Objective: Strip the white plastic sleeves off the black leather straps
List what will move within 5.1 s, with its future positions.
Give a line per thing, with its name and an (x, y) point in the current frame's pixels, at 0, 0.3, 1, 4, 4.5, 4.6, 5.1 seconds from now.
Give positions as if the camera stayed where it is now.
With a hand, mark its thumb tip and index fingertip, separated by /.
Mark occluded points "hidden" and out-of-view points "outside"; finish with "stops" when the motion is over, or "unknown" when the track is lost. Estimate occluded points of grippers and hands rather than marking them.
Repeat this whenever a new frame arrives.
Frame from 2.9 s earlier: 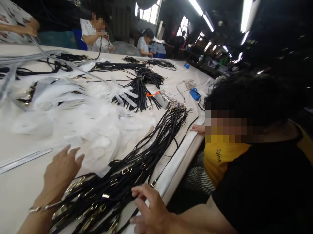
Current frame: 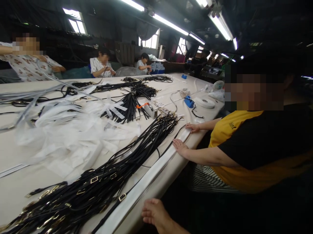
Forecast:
bundle of long white plastic sleeves: (149, 177) (149, 177) (159, 168) outside outside outside outside
right hand: (142, 203)/(142, 205) (144, 204)/(145, 204) (143, 211)/(145, 206) outside outside outside outside

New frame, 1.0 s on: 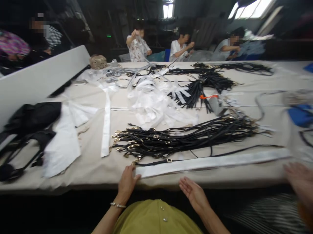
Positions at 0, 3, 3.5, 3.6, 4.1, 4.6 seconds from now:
bundle of long white plastic sleeves: (210, 162) (106, 118) (106, 116) (103, 119) (104, 119) (101, 120)
left hand: (137, 174)/(135, 169) (97, 137)/(96, 139) (108, 117)/(108, 120) (104, 119)/(108, 122) (108, 121)/(111, 124) (94, 121)/(109, 123)
right hand: (184, 179)/(184, 178) (112, 116)/(117, 117) (107, 117)/(109, 119) (108, 115)/(111, 117) (97, 111)/(101, 115) (101, 111)/(100, 116)

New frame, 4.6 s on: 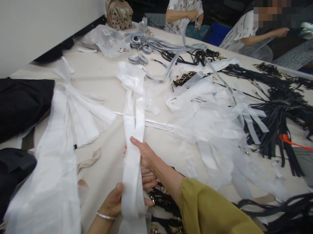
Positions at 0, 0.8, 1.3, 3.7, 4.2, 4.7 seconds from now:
bundle of long white plastic sleeves: (133, 166) (137, 163) (143, 179) (166, 165) (174, 170) (151, 180)
left hand: (125, 183)/(147, 174) (145, 194)/(147, 191) (154, 194)/(156, 187) (166, 207)/(163, 184) (159, 187)/(154, 175) (137, 179)/(143, 185)
right hand: (130, 136)/(126, 144) (179, 160)/(178, 159) (198, 171)/(194, 174) (168, 171)/(166, 170) (190, 172)/(186, 170) (149, 203)/(146, 215)

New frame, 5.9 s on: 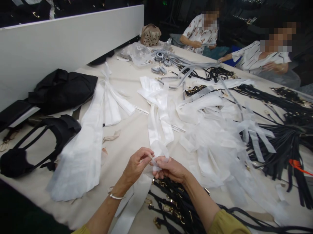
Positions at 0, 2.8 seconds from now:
bundle of long white plastic sleeves: (157, 153) (157, 144)
right hand: (158, 160)/(151, 165) (152, 156)/(158, 158)

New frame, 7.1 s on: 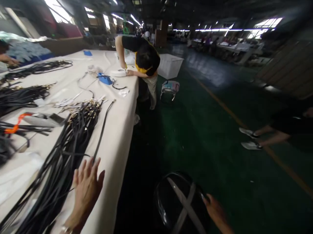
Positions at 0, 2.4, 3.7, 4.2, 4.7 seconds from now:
black round stool: (182, 205) (162, 146) hidden hidden hidden
large white sack: (136, 120) (141, 126) hidden hidden hidden
left hand: (99, 173)/(97, 162) (151, 138)/(153, 137) unknown

